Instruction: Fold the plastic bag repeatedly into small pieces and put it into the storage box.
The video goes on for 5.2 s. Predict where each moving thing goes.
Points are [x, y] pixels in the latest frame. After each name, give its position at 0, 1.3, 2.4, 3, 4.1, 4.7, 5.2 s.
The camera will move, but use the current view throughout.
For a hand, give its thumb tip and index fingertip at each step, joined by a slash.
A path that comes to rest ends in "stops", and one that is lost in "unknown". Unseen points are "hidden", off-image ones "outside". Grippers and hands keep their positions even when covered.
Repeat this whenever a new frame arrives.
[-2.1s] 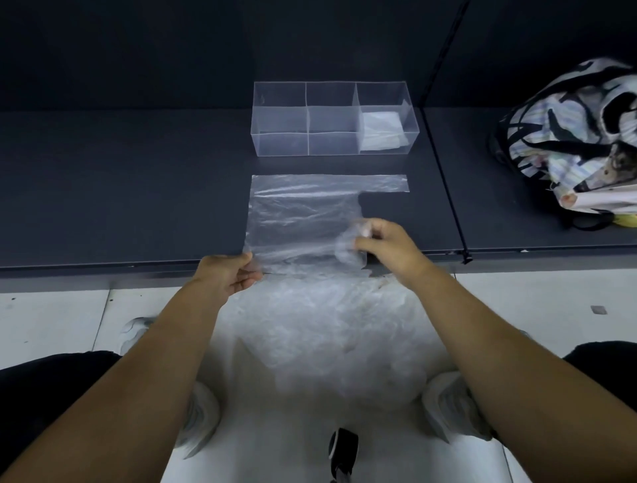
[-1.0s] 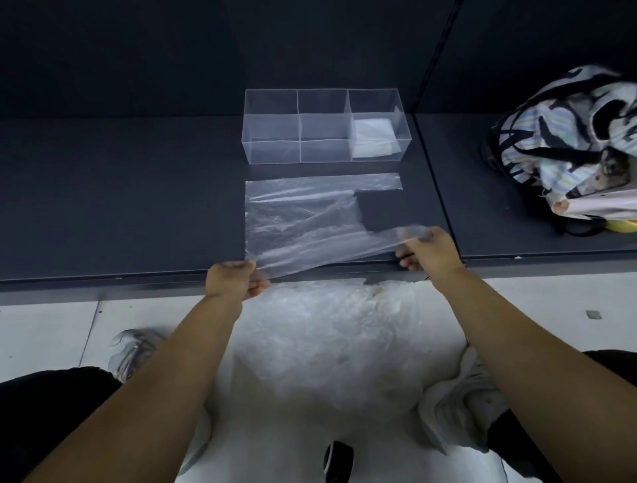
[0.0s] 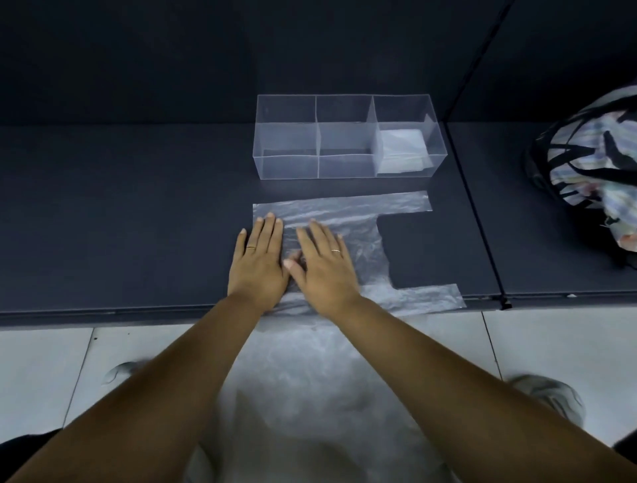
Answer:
clear plastic bag: [333, 251] [332, 247] [330, 234] [327, 238] [350, 258] [358, 260] [362, 259]
left hand: [292, 250]/[276, 216] [262, 248]/[263, 247] [309, 255]/[300, 218] [333, 283]/[320, 240] [284, 262]/[283, 261] [352, 302]/[332, 254] [353, 302]/[333, 253]
right hand: [290, 258]/[302, 225] [446, 241]/[443, 243] [301, 231]/[304, 208] [374, 272]/[376, 265] [391, 257]/[401, 270] [376, 253]/[381, 221] [431, 257]/[436, 230]

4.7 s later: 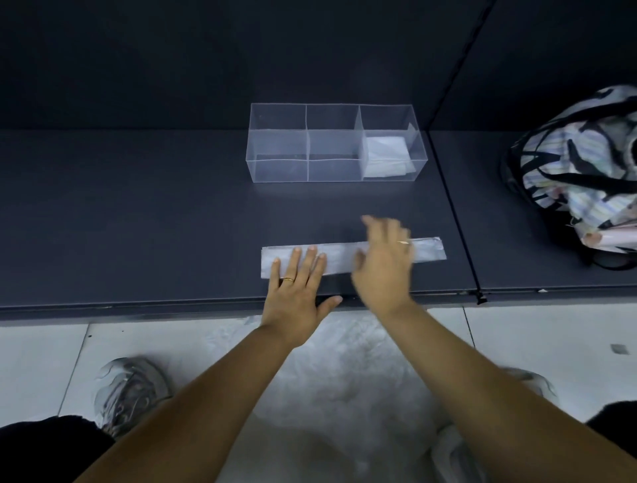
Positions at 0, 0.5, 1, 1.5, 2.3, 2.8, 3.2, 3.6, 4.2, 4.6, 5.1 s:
clear plastic bag: [343, 257] [347, 257] [350, 256] [342, 266] [332, 266] [334, 266] [338, 267] [338, 257] stops
left hand: [338, 296]/[320, 252] [338, 295]/[320, 251] [332, 294]/[321, 248] [421, 317]/[393, 260] [325, 241]/[338, 244] [317, 223]/[311, 209] [327, 297]/[345, 275] [338, 270]/[341, 282] [329, 242]/[329, 228] [337, 265]/[325, 230] [352, 268]/[311, 227]
right hand: [361, 251]/[365, 220] [413, 255]/[418, 230] [425, 250]/[430, 250] [417, 289]/[427, 294] [361, 281]/[361, 275] [365, 284]/[367, 279] [364, 279]/[364, 279] [353, 287]/[343, 269] [347, 259]/[348, 262] [344, 258]/[351, 258] [343, 260]/[346, 241]

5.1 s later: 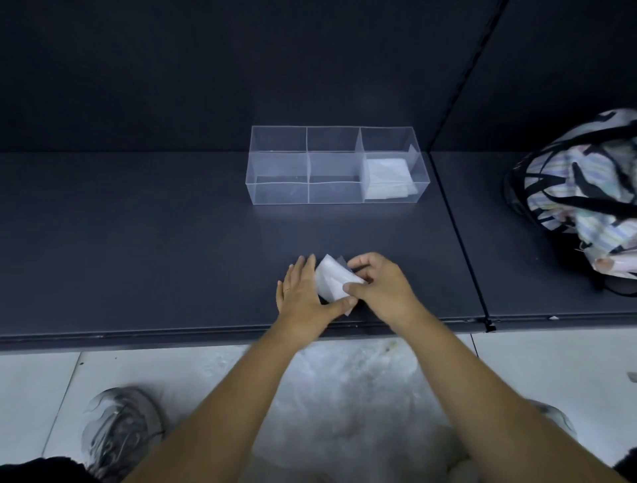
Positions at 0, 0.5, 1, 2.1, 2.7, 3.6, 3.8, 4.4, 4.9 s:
clear plastic bag: [336, 280] [377, 213] [388, 178] stops
clear plastic bag: hidden hidden hidden [317, 409] [367, 415] [333, 453] [371, 453] [466, 468] [422, 454]
left hand: [354, 295]/[311, 251] [373, 201]/[368, 187] [357, 213]/[344, 176] [283, 315]/[261, 278] [344, 353]/[340, 328] [257, 364]/[226, 346] [371, 420]/[334, 335] [416, 464]/[376, 363] [352, 369]/[357, 364]
right hand: [345, 286]/[348, 266] [389, 208]/[393, 213] [397, 170]/[404, 169] [318, 402]/[331, 409] [386, 347]/[414, 382] [386, 407]/[395, 424] [411, 359]/[422, 383] [477, 335]/[474, 348] [427, 392]/[464, 300]

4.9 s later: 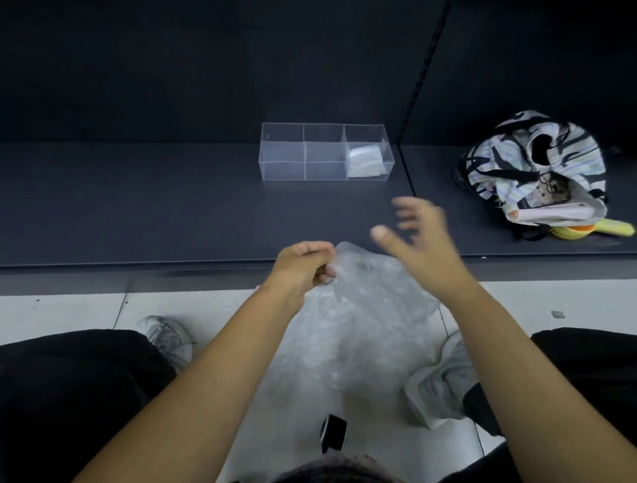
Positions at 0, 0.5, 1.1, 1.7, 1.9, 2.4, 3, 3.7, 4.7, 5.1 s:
clear plastic bag: [373, 299] [366, 261] [311, 259] [356, 251] [349, 257] [345, 274] [349, 283] [308, 234] [303, 218] [304, 216]
left hand: [332, 253]/[335, 250] [374, 267]/[352, 225] [321, 244]/[323, 241] [322, 260]/[306, 237] [332, 235]/[325, 213] [288, 220]/[294, 230] [352, 220]/[351, 224] [264, 193]/[267, 202] [252, 202]/[250, 211] [283, 249]/[271, 230]
right hand: [367, 236]/[391, 199] [388, 220]/[365, 239] [418, 209]/[407, 228] [396, 222]/[397, 236] [384, 226]/[381, 237] [408, 226]/[407, 233] [366, 219]/[364, 232] [389, 235]/[388, 237] [355, 239]/[357, 233] [367, 249]/[371, 254]

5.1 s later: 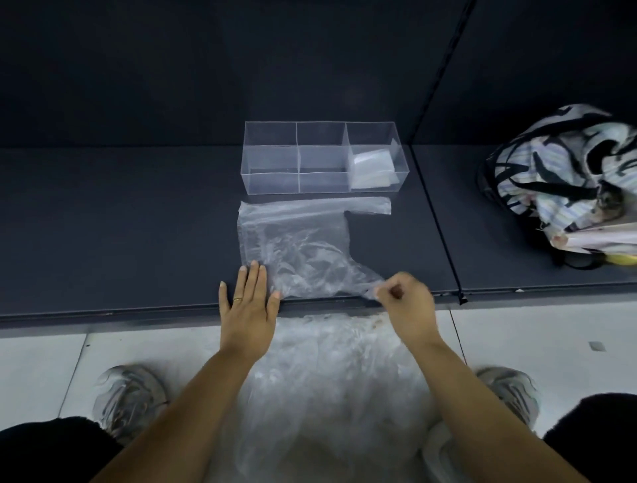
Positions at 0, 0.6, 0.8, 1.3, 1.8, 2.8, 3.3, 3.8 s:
clear plastic bag: [299, 249] [326, 249] [325, 248] [332, 246] [326, 249] [329, 256] [320, 258] [322, 252]
left hand: [272, 291]/[258, 262] [284, 290]/[265, 262] [301, 310]/[280, 271] [299, 305]/[278, 262] [298, 322]/[286, 276] [295, 246]/[278, 218] [300, 249]/[279, 217] [313, 281]/[299, 243]
right hand: [378, 288]/[382, 294] [445, 285]/[444, 271] [429, 280]/[433, 267] [429, 250]/[437, 277] [447, 281]/[447, 273] [444, 263]/[470, 246] [324, 224]/[333, 198] [338, 277]/[347, 241]

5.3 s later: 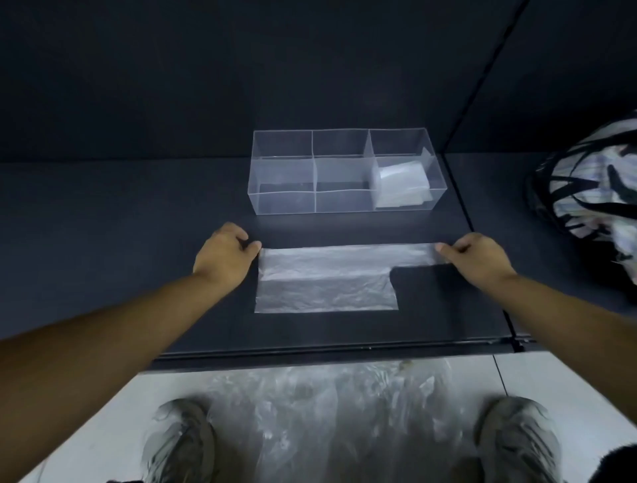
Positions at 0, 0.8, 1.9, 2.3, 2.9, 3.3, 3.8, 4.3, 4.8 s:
clear plastic bag: [333, 277] [337, 277] [345, 271] [350, 267] [353, 264] [354, 266] [362, 278] [358, 279] [341, 280]
left hand: [256, 242]/[248, 246] [318, 302]/[300, 255] [279, 270]/[285, 270] [332, 296]/[329, 270] [346, 317]/[332, 274] [345, 316]/[328, 280] [333, 314]/[332, 268] [398, 290]/[422, 268] [345, 266]/[360, 268]
right hand: [438, 243]/[457, 261] [388, 306]/[389, 277] [381, 267]/[385, 275] [374, 253]/[382, 264] [339, 291]/[339, 251] [433, 250]/[433, 238] [445, 296]/[447, 286] [437, 257]/[419, 270] [369, 302]/[369, 288]

